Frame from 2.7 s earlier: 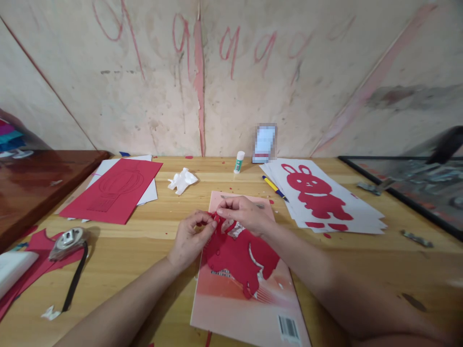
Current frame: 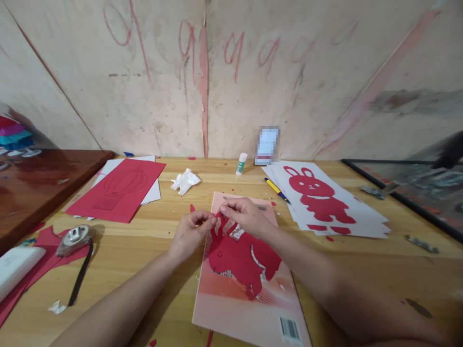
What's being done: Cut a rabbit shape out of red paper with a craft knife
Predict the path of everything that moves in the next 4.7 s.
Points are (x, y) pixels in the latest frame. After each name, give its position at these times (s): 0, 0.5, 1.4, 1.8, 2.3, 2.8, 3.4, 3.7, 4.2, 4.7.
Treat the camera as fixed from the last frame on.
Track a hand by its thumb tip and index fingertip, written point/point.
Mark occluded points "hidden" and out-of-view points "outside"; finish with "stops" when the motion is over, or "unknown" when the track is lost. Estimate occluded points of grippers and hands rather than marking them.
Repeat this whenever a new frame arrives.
right hand: (219, 210)/(221, 219) (219, 217)/(219, 221) (219, 218)/(220, 223) (221, 215)/(221, 217) (222, 220)/(222, 225) (221, 221)/(219, 224) (222, 224)/(222, 227) (221, 224)/(221, 228) (220, 222)/(220, 228) (230, 205)/(229, 208)

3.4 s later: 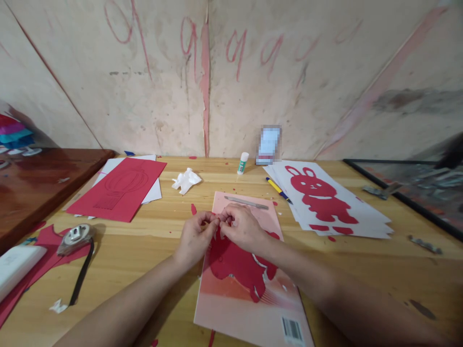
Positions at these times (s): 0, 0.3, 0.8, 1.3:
left hand: (221, 219)/(219, 227) (220, 220)/(218, 225) (218, 216)/(215, 222) (212, 210)/(214, 216)
right hand: (223, 223)/(224, 227) (222, 223)/(223, 228) (222, 221)/(221, 227) (232, 205)/(231, 208)

